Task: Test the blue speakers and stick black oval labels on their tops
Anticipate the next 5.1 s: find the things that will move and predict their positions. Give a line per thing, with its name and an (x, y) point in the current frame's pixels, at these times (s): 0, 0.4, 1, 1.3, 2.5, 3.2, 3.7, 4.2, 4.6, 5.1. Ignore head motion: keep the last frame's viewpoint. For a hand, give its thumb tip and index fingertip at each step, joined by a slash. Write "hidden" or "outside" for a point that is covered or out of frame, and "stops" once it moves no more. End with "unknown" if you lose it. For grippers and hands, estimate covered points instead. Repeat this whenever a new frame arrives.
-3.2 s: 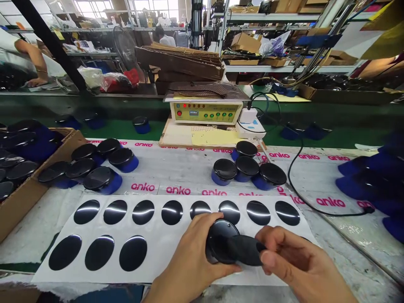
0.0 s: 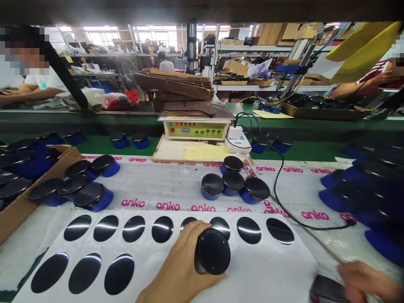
blue speaker with black top: (212, 251) (210, 249) (207, 247) (205, 246) (138, 130) stops
flat grey board with brown cardboard: (196, 112) (196, 112) (196, 112) (196, 112) (196, 112) (183, 124) (189, 110) stops
left hand: (216, 275)/(209, 229) (223, 277)/(214, 227) (225, 277)/(213, 225) (226, 276)/(214, 225) (172, 137)/(170, 133) (182, 143)/(189, 127) (189, 130)/(190, 111) (263, 208)/(255, 176) (260, 199)/(248, 176) (255, 202)/(244, 179)

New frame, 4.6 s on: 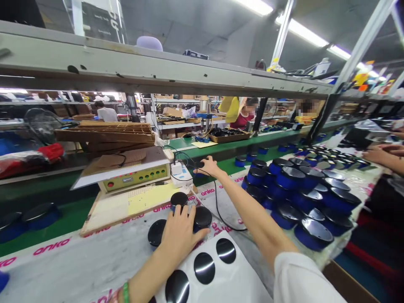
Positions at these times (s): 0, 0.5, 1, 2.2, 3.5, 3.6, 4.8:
blue speaker with black top: (157, 233) (157, 233) hidden (140, 278) outside stops
blue speaker with black top: (178, 225) (178, 225) (178, 225) (178, 225) (178, 225) (178, 225) (165, 224)
blue speaker with black top: (202, 220) (202, 220) (202, 220) (202, 220) (199, 221) (198, 223) (184, 205)
blue speaker with black top: (179, 201) (179, 201) (179, 201) (179, 201) (179, 201) (179, 204) (107, 260)
left hand: (204, 228)/(193, 208) (201, 233)/(191, 213) (184, 243)/(177, 218) outside/(142, 219) (171, 219)/(170, 201) (177, 214)/(176, 194) (91, 288)/(103, 248)
right hand: (197, 169)/(202, 163) (264, 194)/(282, 194) (257, 196)/(270, 183) (147, 294)/(123, 261) (195, 227)/(189, 218) (195, 229)/(187, 218) (164, 235)/(163, 210)

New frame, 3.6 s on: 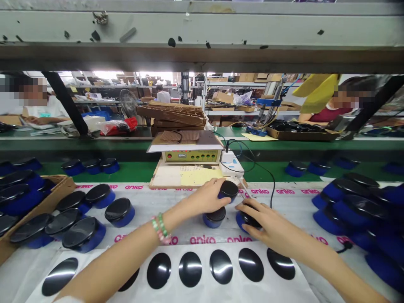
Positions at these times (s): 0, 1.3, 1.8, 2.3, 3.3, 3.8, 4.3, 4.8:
blue speaker with black top: (119, 212) (119, 212) (121, 212) (157, 211) stops
blue speaker with black top: (214, 216) (214, 205) stops
blue speaker with black top: (249, 218) (234, 195) stops
blue speaker with black top: (228, 192) (166, 212) (158, 219) (177, 228) (177, 228) (180, 225) (201, 299) (200, 299)
black oval label: (281, 263) (281, 263) hidden hidden hidden hidden (225, 294) (198, 295)
left hand: (229, 201)/(227, 181) (158, 227)/(165, 203) (125, 225)/(120, 195) (163, 229)/(165, 198) outside/(179, 267) (179, 234)/(174, 221) outside/(201, 264) outside/(195, 262)
right hand: (246, 223)/(236, 209) (210, 214)/(211, 192) (148, 233)/(142, 206) (213, 241)/(211, 226) unknown

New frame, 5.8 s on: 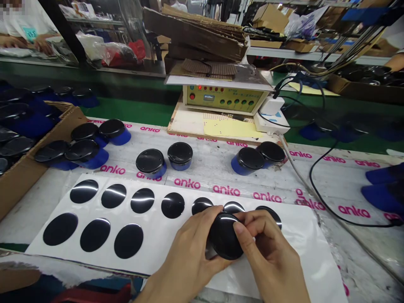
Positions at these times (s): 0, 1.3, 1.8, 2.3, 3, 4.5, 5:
blue speaker with black top: (180, 156) (180, 156) (231, 228) (235, 226) (237, 226) (139, 96) (139, 96)
blue speaker with black top: (224, 237) (170, 101) (115, 90) stops
blue speaker with black top: (151, 163) (151, 163) (151, 163) (151, 163) (151, 163) (154, 167) (206, 216)
black oval label: (227, 236) hidden (115, 86) stops
black oval label: (269, 215) (272, 226) (276, 230) (272, 242) (239, 225) (143, 97) (143, 97)
black oval label: (234, 207) (234, 207) (234, 207) hidden hidden (233, 219) (253, 227)
left hand: (234, 254)/(223, 208) (179, 114)/(172, 104) (228, 239)/(241, 204) (242, 246)/(229, 203) (244, 247)/(233, 203) (167, 168)/(165, 143) (207, 227)/(211, 197)
right hand: (239, 227)/(245, 241) (293, 232)/(251, 220) (283, 229)/(270, 231) (277, 230)/(274, 237) (252, 218)/(254, 229) (257, 229)/(229, 221) (271, 227)/(259, 230)

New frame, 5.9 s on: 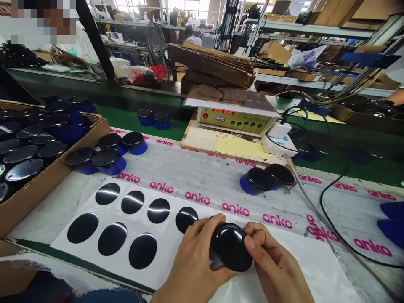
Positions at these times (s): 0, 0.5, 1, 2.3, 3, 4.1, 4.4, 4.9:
blue speaker with black top: (258, 181) (258, 181) (258, 181) (257, 237) (179, 213) (156, 152) stops
blue speaker with black top: (280, 177) (280, 177) (280, 177) (280, 177) (280, 177) (241, 225) (233, 236) (224, 247)
blue speaker with black top: (229, 247) (228, 246) (235, 247) (163, 114) stops
black oval label: (232, 247) (231, 243) (241, 247) (163, 107) stops
black oval label: (212, 224) (212, 224) (212, 224) hidden (213, 237) (220, 172) (215, 184) (277, 244)
left hand: (232, 265)/(222, 217) (231, 266)/(223, 218) (225, 259)/(232, 217) (232, 243)/(239, 197) (191, 216)/(171, 195) (214, 238)/(209, 199) (222, 242)/(210, 200) (219, 260)/(220, 220)
right hand: (247, 236)/(251, 253) (243, 233)/(248, 250) (247, 239)/(252, 246) (267, 264)/(240, 218) (215, 249)/(205, 240) (239, 223)/(247, 175) (231, 246)/(235, 196) (299, 264)/(290, 253)

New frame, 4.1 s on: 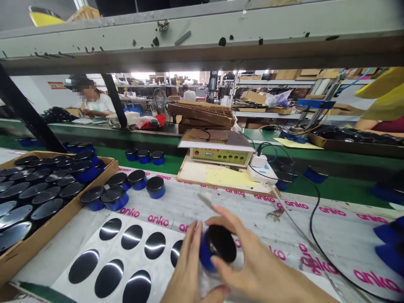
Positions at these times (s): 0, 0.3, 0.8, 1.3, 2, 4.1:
blue speaker with black top: (218, 247) (214, 261) (215, 283) (217, 285) (217, 285) (158, 159)
black oval label: (206, 202) (201, 213) (244, 262) (236, 261) (220, 285) (157, 155)
left hand: (206, 274)/(197, 229) (212, 275)/(196, 228) (213, 302)/(210, 252) outside/(213, 255) outside/(213, 255) (163, 190)/(163, 173)
right hand: (221, 250)/(219, 203) (214, 272)/(208, 220) (263, 280)/(249, 265) (251, 279)/(255, 284) (230, 268)/(232, 279) unknown

